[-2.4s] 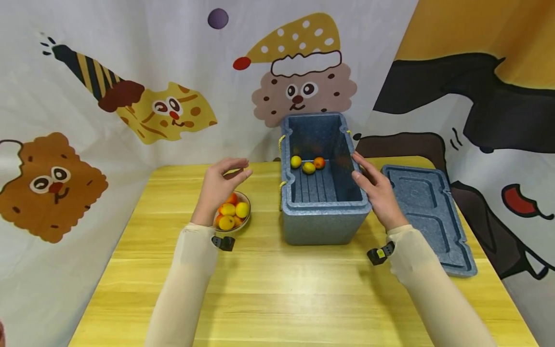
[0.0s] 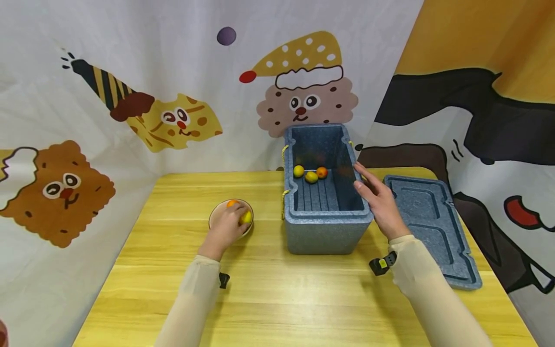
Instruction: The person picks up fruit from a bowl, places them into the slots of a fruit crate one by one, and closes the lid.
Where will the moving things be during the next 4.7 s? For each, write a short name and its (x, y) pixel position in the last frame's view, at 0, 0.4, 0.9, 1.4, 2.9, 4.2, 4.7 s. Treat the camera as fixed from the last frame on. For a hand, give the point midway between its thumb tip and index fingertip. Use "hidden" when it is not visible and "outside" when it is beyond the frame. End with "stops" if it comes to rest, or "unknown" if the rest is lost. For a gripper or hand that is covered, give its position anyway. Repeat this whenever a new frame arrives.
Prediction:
small yellow lemon: (246, 218) (247, 218) (245, 215) (242, 201) (285, 143) (324, 130) (328, 135)
left hand: (251, 218) (250, 219) (249, 215) (246, 199) (289, 141) (327, 128) (331, 135)

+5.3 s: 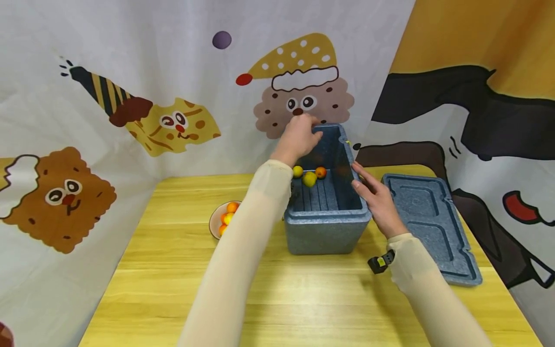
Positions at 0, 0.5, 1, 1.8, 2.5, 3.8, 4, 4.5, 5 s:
left hand: (324, 128) (316, 129) (308, 129) (264, 156) (241, 187) (233, 217) stops

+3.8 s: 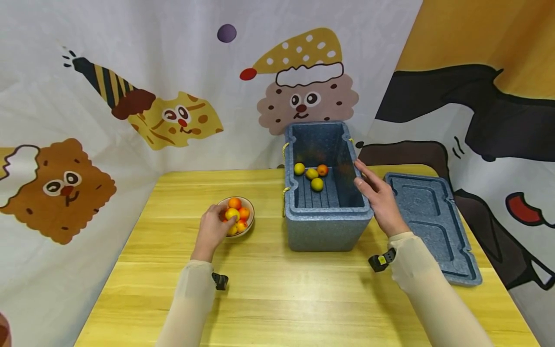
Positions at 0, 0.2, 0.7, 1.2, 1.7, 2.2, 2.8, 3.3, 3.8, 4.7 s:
small yellow lemon: (232, 215) (232, 215) (232, 216) (232, 215) (231, 215) (226, 206) (230, 183) (240, 167) (270, 138) (320, 121)
left hand: (234, 213) (235, 213) (235, 212) (235, 212) (232, 212) (227, 204) (230, 181) (242, 165) (272, 135) (324, 119)

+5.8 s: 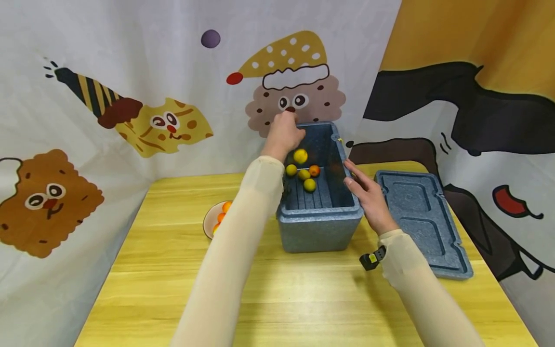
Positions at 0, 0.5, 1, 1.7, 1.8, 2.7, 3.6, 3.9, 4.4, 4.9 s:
left hand: (303, 124) (299, 121) (294, 127) (269, 146) (264, 151) (236, 190) (232, 205) stops

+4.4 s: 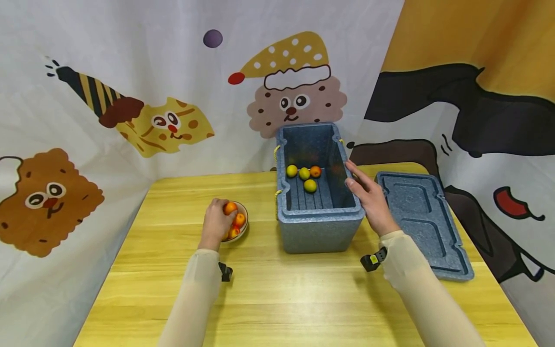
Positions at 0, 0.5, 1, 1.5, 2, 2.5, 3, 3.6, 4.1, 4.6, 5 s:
small orange-red fruit: (230, 208) (230, 207) (229, 199) (231, 188) (240, 165) (258, 145) (274, 134) (288, 122) (300, 120) stops
left hand: (234, 207) (233, 206) (231, 198) (234, 187) (244, 163) (262, 144) (280, 133) (294, 120) (304, 117) stops

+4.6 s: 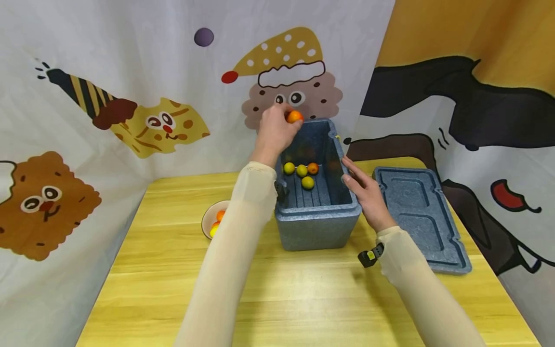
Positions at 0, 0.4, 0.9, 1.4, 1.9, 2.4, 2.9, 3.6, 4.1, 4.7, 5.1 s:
small orange-red fruit: (295, 118) (295, 117) (291, 119) (303, 180) stops
left hand: (300, 116) (300, 115) (295, 116) (289, 117) (276, 129) (254, 146) (237, 175) (220, 216) (221, 224) (223, 228) (224, 229)

